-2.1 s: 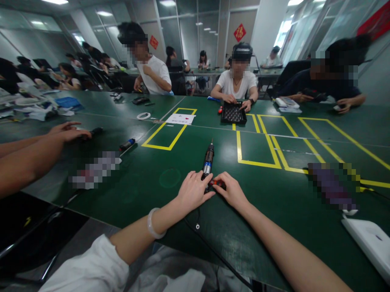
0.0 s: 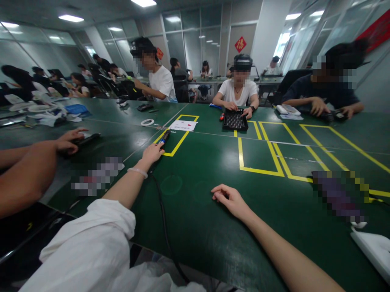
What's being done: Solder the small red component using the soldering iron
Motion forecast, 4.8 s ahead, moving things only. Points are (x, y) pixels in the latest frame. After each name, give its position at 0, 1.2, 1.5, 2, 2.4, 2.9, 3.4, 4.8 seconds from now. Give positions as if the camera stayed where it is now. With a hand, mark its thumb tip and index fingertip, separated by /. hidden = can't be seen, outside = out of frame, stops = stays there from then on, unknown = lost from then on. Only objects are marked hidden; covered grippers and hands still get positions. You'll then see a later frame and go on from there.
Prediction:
small red component: hidden (214, 182) (211, 189) stops
left hand: (164, 150)/(163, 144) (212, 179)/(217, 175) (214, 189)/(220, 179) (213, 189)/(213, 188) (213, 191)/(213, 186) (212, 192)/(211, 186) (212, 192)/(212, 186) (160, 155)/(158, 146)
right hand: (216, 194)/(212, 193) (217, 185)/(216, 184) (212, 191)/(212, 187) (212, 191)/(213, 187) (215, 188)/(215, 189) (212, 191)/(214, 189) stops

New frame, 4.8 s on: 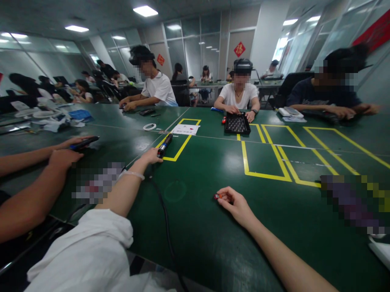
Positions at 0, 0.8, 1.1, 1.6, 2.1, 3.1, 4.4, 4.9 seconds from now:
black and blue corded soldering iron: (165, 146) (197, 164) (214, 175) (217, 177) (216, 174) (170, 144) (170, 149) (170, 149)
small red component: (216, 196) (219, 193) (222, 192) (218, 195) (217, 193) hidden (221, 194) (223, 191)
left hand: (163, 160)/(161, 151) (200, 184)/(195, 170) (215, 200)/(212, 182) (218, 206)/(216, 185) (218, 196)/(214, 176) (173, 156)/(168, 148) (222, 188)/(226, 185) (224, 195)/(223, 192)
right hand: (218, 200)/(218, 196) (221, 195)/(221, 192) (224, 194)/(224, 193) (222, 199)/(220, 195) (224, 203)/(217, 193) (222, 203)/(217, 202) (223, 198)/(222, 195) (225, 195)/(225, 191)

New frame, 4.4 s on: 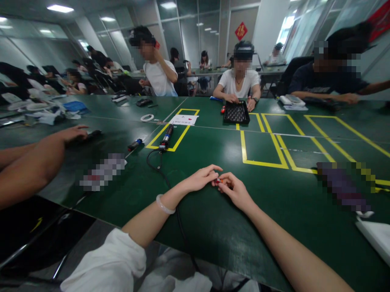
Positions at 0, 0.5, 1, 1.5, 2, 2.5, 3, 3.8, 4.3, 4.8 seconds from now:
left hand: (219, 175)/(223, 172) (221, 181)/(220, 178) (220, 180)/(219, 178) (220, 181)/(219, 178) (219, 181)/(218, 182) (218, 181)/(219, 182) (218, 181)/(217, 183) (219, 179)/(218, 182) (176, 148)/(172, 139) (174, 152)/(169, 144)

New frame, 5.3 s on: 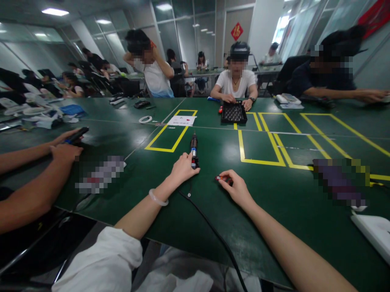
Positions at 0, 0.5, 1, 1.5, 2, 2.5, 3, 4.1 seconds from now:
black and blue corded soldering iron: (194, 152) (214, 164) (215, 164) (218, 160) (196, 149) (167, 136) (165, 135) (164, 138)
left hand: (199, 169)/(194, 156) (215, 189)/(214, 170) (218, 189)/(214, 168) (216, 181)/(215, 164) (194, 163)/(192, 150) (168, 148)/(164, 140) (163, 146)/(161, 144) (217, 185)/(222, 173)
right hand: (220, 180)/(220, 178) (220, 181)/(221, 178) (220, 181)/(218, 180) (220, 181)/(217, 177) (220, 182)/(217, 177) (219, 183)/(216, 178) (219, 183)/(216, 180) (216, 187)/(214, 183)

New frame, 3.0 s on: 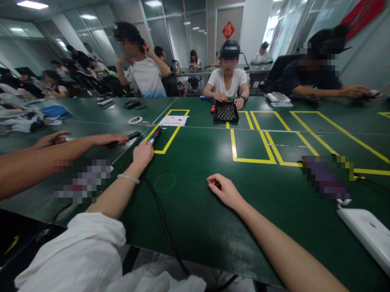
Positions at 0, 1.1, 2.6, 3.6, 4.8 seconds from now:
left hand: (153, 148)/(151, 146) (208, 187)/(213, 174) (206, 184)/(206, 182) (202, 186)/(203, 189) (158, 156)/(156, 144)

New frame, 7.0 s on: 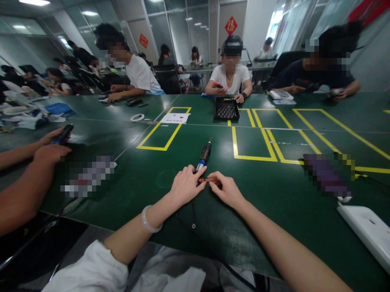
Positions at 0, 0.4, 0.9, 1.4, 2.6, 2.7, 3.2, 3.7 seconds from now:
black and blue corded soldering iron: (203, 161) (179, 147) (162, 135) (164, 135) (161, 138) stops
small red component: (206, 180) hidden hidden hidden (210, 176) stops
left hand: (204, 182)/(205, 167) (181, 162)/(180, 151) (164, 147)/(163, 139) (164, 142)/(161, 141) (211, 176)/(214, 168) (210, 175)/(213, 168) (211, 178)/(213, 174) (210, 175)/(212, 174)
right hand: (211, 184)/(207, 180) (212, 183)/(208, 181) (211, 183)/(207, 184) (211, 182)/(207, 184) (212, 181)/(211, 175) (212, 180)/(211, 175) (215, 175)/(214, 178) (213, 178)/(212, 176)

